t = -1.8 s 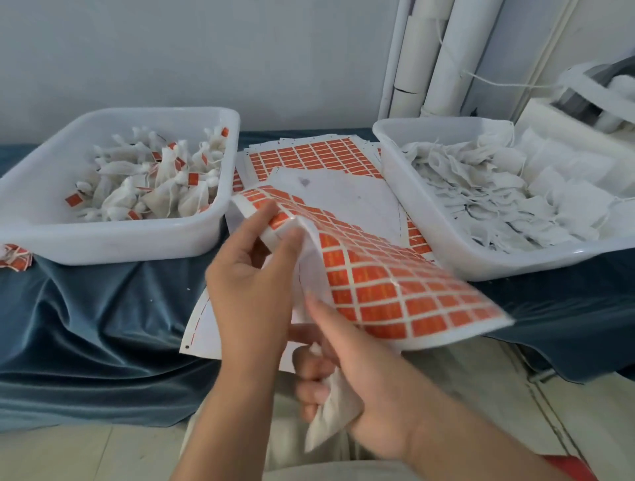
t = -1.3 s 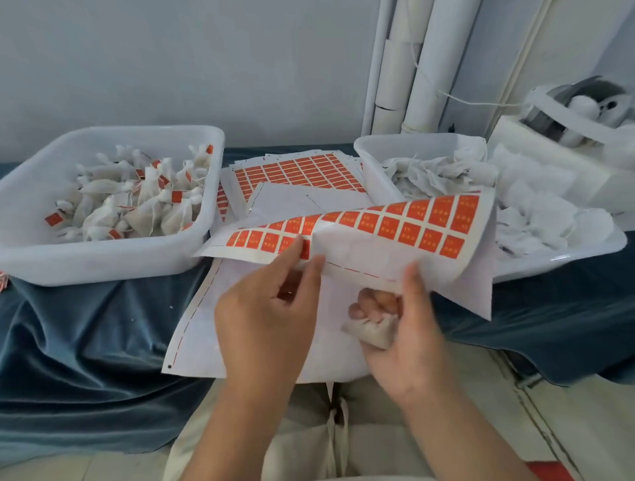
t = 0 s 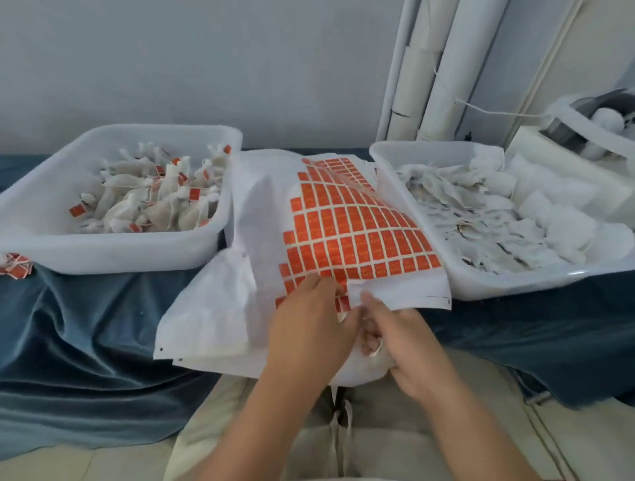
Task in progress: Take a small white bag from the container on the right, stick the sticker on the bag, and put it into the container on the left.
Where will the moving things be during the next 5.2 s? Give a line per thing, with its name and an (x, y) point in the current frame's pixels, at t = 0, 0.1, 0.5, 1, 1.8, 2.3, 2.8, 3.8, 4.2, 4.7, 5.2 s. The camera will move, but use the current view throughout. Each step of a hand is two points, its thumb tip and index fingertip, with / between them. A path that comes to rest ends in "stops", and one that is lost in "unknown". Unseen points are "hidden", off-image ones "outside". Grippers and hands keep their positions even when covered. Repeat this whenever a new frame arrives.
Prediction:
small white drawstring bag: (380, 357) (379, 358) (379, 354) (396, 366) (381, 302) (369, 327) (373, 341) (381, 318) (385, 323) (389, 330) (339, 350)
orange sticker: hidden hidden (347, 292) (271, 231) (369, 268) (350, 260) (341, 256) (384, 303) (353, 288) (324, 255) (348, 297)
left hand: (366, 302)/(348, 296) (365, 300)/(345, 292) (359, 294)/(358, 299) (256, 232)/(268, 248) (349, 270)/(364, 280) (339, 271)/(355, 268) (335, 272)/(348, 262) (371, 299)/(385, 300) (342, 295)/(351, 300) (312, 259)/(324, 268) (346, 292)/(353, 307)
right hand: (363, 294)/(352, 301) (357, 300)/(354, 303) (374, 289)/(373, 327) (376, 299)/(371, 312) (376, 255)/(357, 236) (359, 295)/(345, 251) (363, 312)/(343, 246) (418, 241)/(376, 226) (375, 264)/(343, 269) (366, 283)/(362, 296) (353, 299)/(348, 297)

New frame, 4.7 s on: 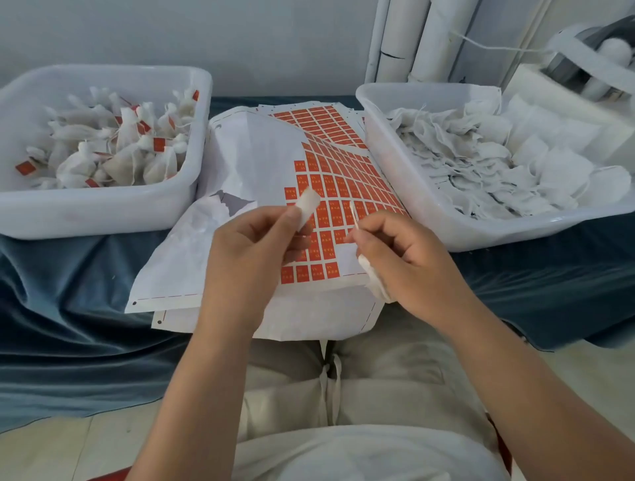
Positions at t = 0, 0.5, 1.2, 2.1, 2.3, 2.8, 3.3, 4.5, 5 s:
small white drawstring bag: (377, 283) (324, 306) (342, 313) (319, 299) (308, 291) (294, 310) (291, 320) (310, 316) (201, 213)
orange sticker: (307, 206) (332, 251) (334, 272) (347, 241) (347, 238) (338, 251) (345, 258) (349, 245) (223, 124)
left hand: (294, 211)/(307, 220) (331, 245)/(339, 260) (328, 263)/(334, 279) (330, 236)/(355, 235) (315, 221)/(338, 236) (333, 227)/(341, 244) (346, 245)/(335, 267) (337, 233)/(349, 241) (229, 117)/(237, 125)
right hand: (353, 235)/(349, 248) (339, 251)/(333, 249) (331, 266)/(331, 260) (356, 226)/(350, 229) (359, 224)/(351, 229) (353, 230)/(344, 228) (352, 229)/(345, 230) (355, 241)/(358, 276) (381, 206)/(337, 267)

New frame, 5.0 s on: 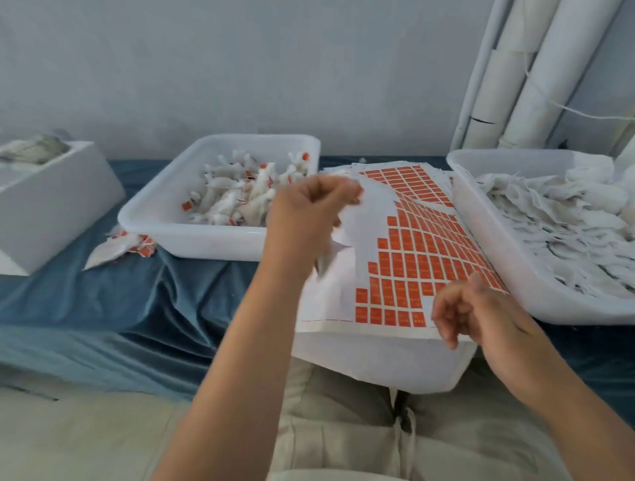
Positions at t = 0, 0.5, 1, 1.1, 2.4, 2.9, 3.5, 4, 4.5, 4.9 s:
small white drawstring bag: (323, 256) (262, 215) (241, 222) stops
orange sticker: (352, 193) (284, 196) (242, 210) stops
small white drawstring bag: hidden hidden (570, 267) (570, 264) (470, 324) (462, 320) (445, 345) (460, 361) (457, 349) (486, 343)
left hand: (352, 185)/(356, 192) (279, 178)/(279, 193) (395, 233)/(400, 246) (402, 240)/(408, 252) (442, 266)/(453, 269) (409, 245)/(418, 256) (400, 246)/(407, 273) (397, 242)/(404, 264) (378, 239)/(389, 210) (440, 290)/(456, 292)
right hand: (479, 268)/(429, 317) (483, 273)/(470, 299) (550, 263)/(549, 262) (567, 242)/(563, 245) (449, 280)/(430, 313) (471, 271)/(457, 303) (435, 298)/(430, 325) (444, 313)/(436, 342) (443, 308)/(414, 335) (468, 290)/(430, 296)

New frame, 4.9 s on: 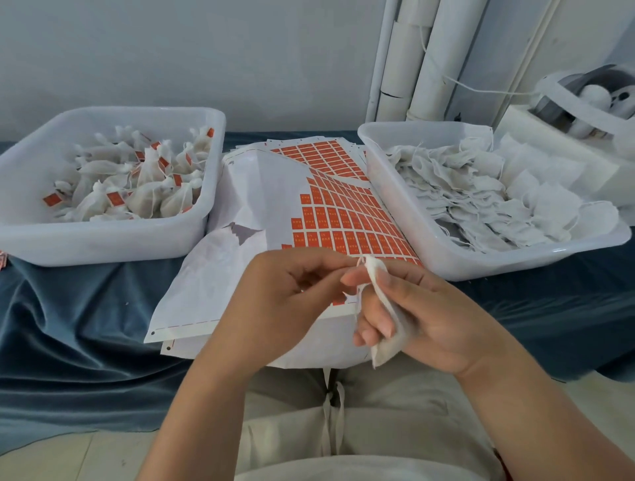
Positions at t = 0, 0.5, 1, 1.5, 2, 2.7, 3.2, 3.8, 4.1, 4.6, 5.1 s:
small white drawstring bag: (390, 315) (401, 309) (369, 304) (375, 325) (389, 314) (383, 313) (387, 321) (384, 338) (389, 322) (383, 322) (365, 304)
left hand: (346, 268)/(362, 268) (363, 275)/(367, 272) (359, 294)/(360, 310) (345, 270)/(357, 270) (351, 269)/(369, 268) (347, 273)/(346, 283) (358, 272)/(368, 289) (348, 295)/(341, 299) (349, 279)/(356, 280) (352, 282)/(353, 285) (320, 282)/(339, 307)
right hand: (370, 265)/(335, 276) (385, 256)/(341, 261) (351, 274)/(360, 317) (360, 278)/(339, 312) (370, 264)/(349, 298) (366, 267)/(349, 298) (361, 269)/(365, 293) (348, 288)/(349, 313) (361, 272)/(363, 294) (360, 270)/(364, 298) (358, 260)/(332, 288)

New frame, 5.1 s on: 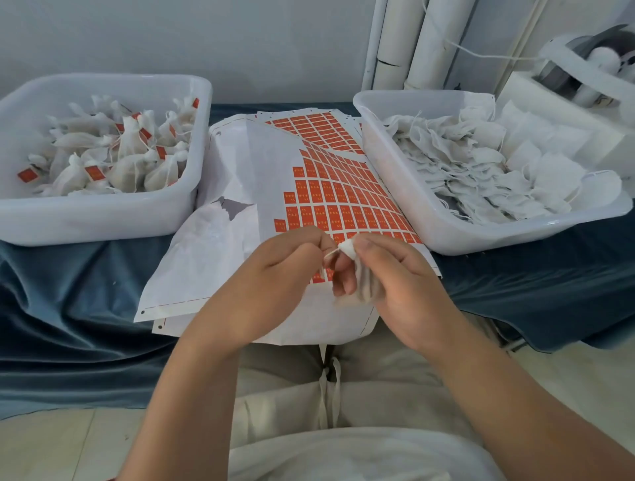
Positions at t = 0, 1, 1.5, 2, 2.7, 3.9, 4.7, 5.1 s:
sheet of orange stickers: (288, 204) (288, 204) (288, 204) (288, 204) (288, 204) (297, 209) (302, 212) (300, 212)
small white drawstring bag: (361, 278) (356, 270) (362, 271) (362, 272) (378, 278) (348, 332) (376, 297) (375, 287)
left hand: (314, 256)/(334, 281) (345, 228)/(352, 242) (326, 225)/(322, 254) (333, 221)/(344, 247) (318, 205)/(321, 237) (344, 273)/(340, 266) (336, 259)/(327, 276) (333, 263)/(332, 274)
right hand: (354, 232)/(328, 263) (352, 225)/(334, 210) (358, 222)/(349, 238) (367, 223)/(347, 241) (365, 230)/(358, 247) (345, 272)/(354, 306) (351, 262)/(338, 258) (341, 265)/(323, 259)

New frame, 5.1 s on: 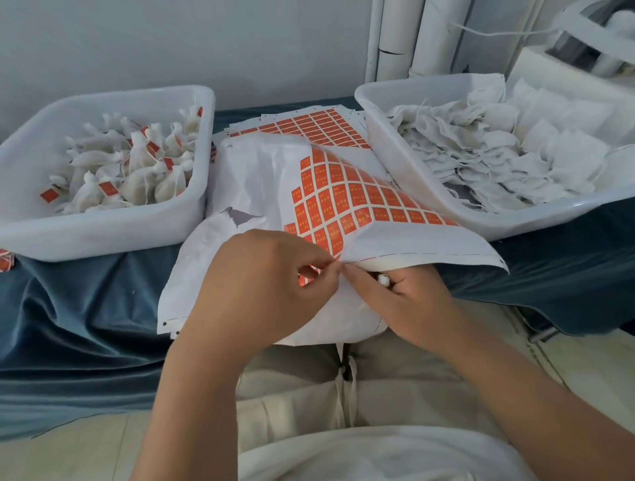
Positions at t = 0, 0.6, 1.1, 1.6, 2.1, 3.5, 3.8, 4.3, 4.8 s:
sheet of orange stickers: (303, 213) (299, 217) (300, 208) (288, 206) stops
small white drawstring bag: (383, 284) (361, 315) (355, 331) (326, 324) (341, 330) (302, 321) (303, 324) (310, 314) (318, 314)
orange sticker: hidden (319, 258) (290, 206) (325, 221) (351, 250) (353, 254) (360, 263) (353, 254) (356, 250)
left hand: (337, 262)/(338, 273) (311, 247)/(318, 258) (265, 201)/(278, 207) (306, 219)/(316, 229) (344, 238)/(354, 248) (352, 250)/(358, 266) (350, 256)/(360, 269) (351, 246)/(358, 248) (347, 240)/(359, 245)
right hand: (347, 264)/(328, 259) (337, 275)/(345, 286) (351, 268)/(352, 299) (318, 278)/(311, 311) (358, 243)/(344, 244) (361, 229)/(346, 246) (365, 231)/(348, 243) (347, 235)/(347, 245) (361, 237)/(358, 266)

